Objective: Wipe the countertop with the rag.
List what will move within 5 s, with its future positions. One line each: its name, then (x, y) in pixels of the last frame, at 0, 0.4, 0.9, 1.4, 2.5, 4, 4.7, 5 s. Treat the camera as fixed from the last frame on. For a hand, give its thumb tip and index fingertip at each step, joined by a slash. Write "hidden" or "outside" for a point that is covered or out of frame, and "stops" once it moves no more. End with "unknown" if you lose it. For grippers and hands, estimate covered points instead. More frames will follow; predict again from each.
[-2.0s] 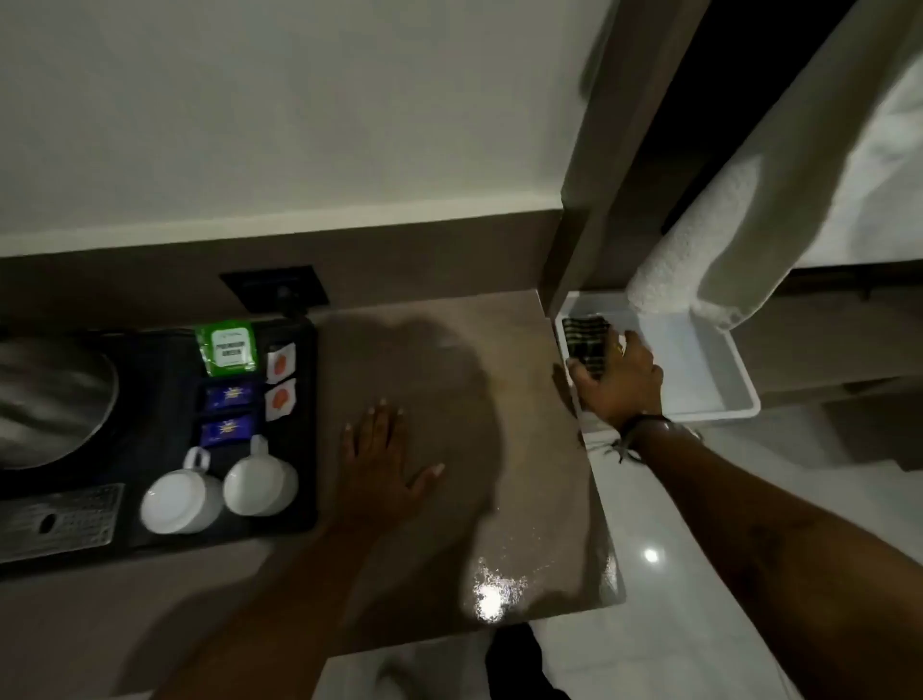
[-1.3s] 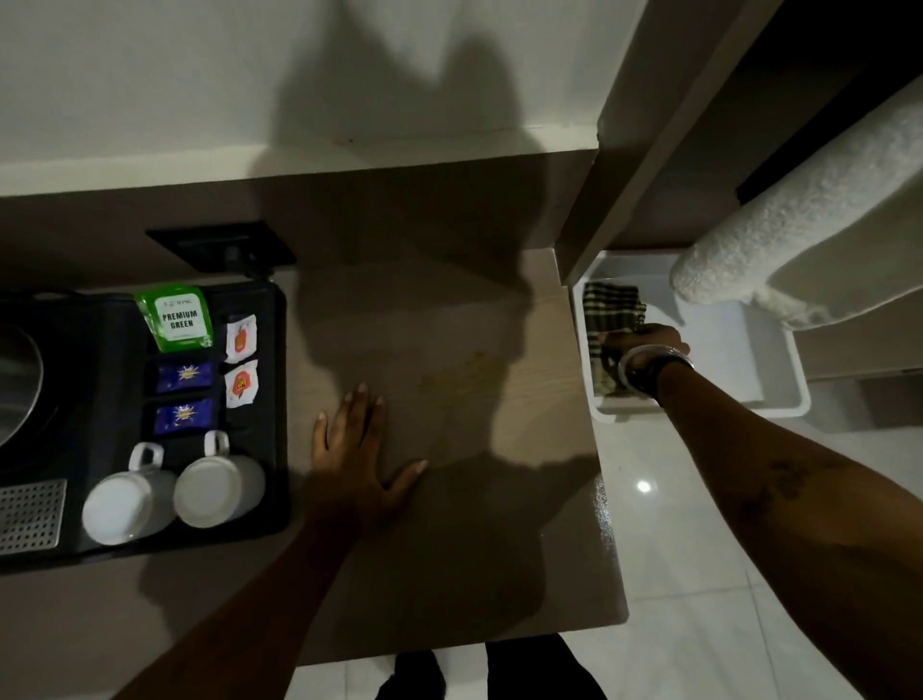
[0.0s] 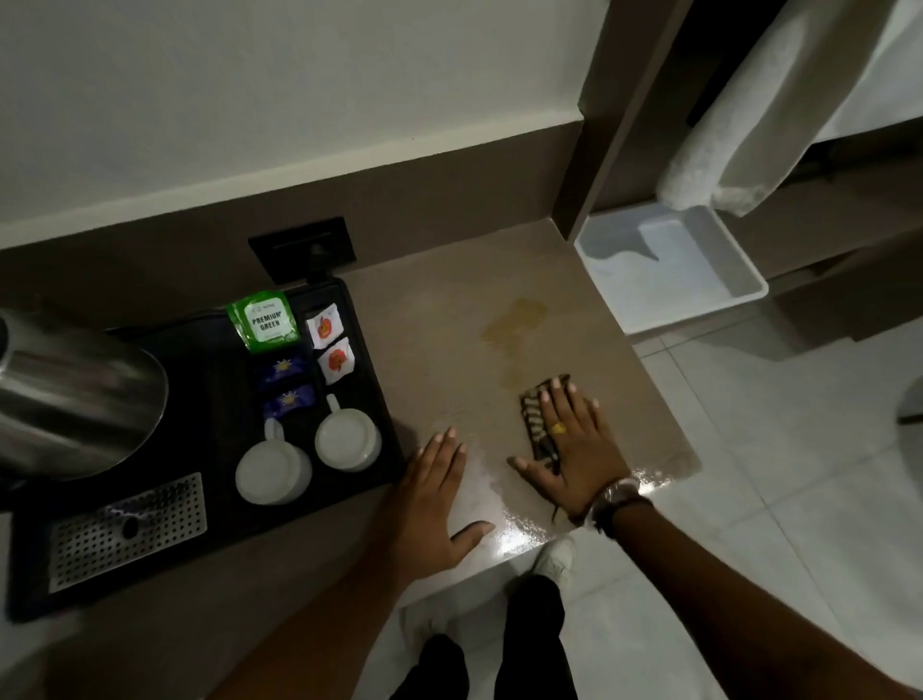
checkered rag: (552, 423) (571, 337) (591, 355) (558, 391) (420, 338) (482, 435) (510, 470) (566, 382)
left hand: (487, 523)/(456, 451) (487, 517)/(465, 448) (487, 523)/(479, 456) (487, 526)/(478, 461) (488, 525)/(479, 463) (402, 591)/(434, 537) (403, 596)/(434, 542) (402, 596)/(432, 544)
right hand: (516, 456)/(547, 396) (530, 337)/(573, 299) (547, 355)/(571, 316) (529, 424)/(537, 378) (414, 377)/(418, 330) (452, 484)/(458, 425) (501, 498)/(505, 444) (520, 381)/(551, 349)

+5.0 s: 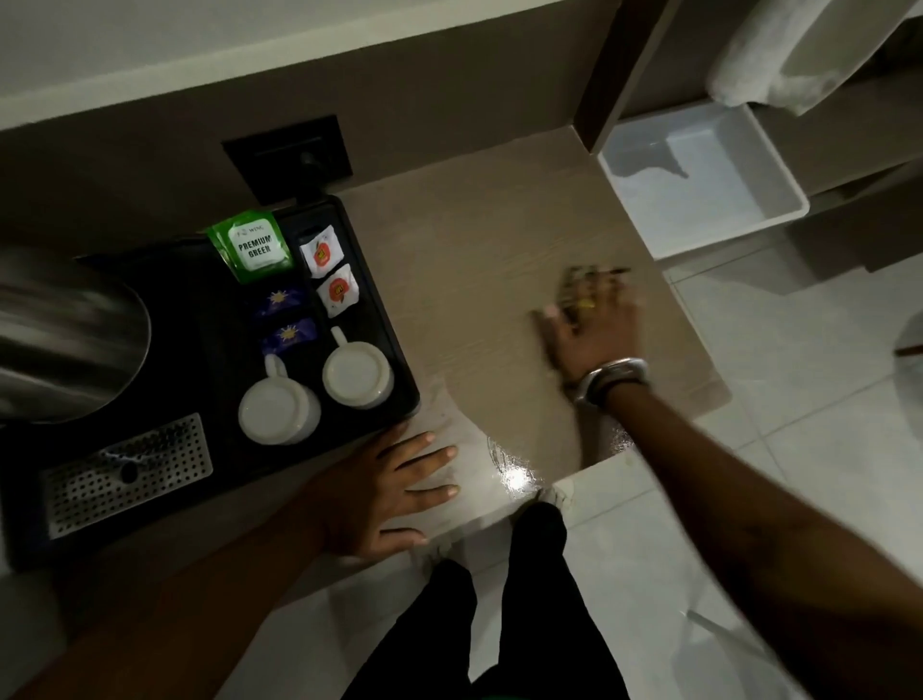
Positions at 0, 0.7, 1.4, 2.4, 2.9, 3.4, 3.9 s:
checkered rag: (591, 310) (495, 320) (489, 361) (625, 268) (421, 229) (461, 385) (566, 203)
left hand: (423, 530)/(450, 479) (421, 535)/(448, 483) (428, 535)/(452, 481) (431, 531)/(456, 474) (425, 527)/(455, 472) (431, 530)/(462, 460) (428, 531)/(455, 482)
right hand: (542, 309)/(574, 275) (456, 367)/(473, 314) (453, 405)/(471, 343) (595, 263)/(616, 235) (402, 263)/(396, 225) (451, 423)/(435, 380) (518, 211)/(543, 179)

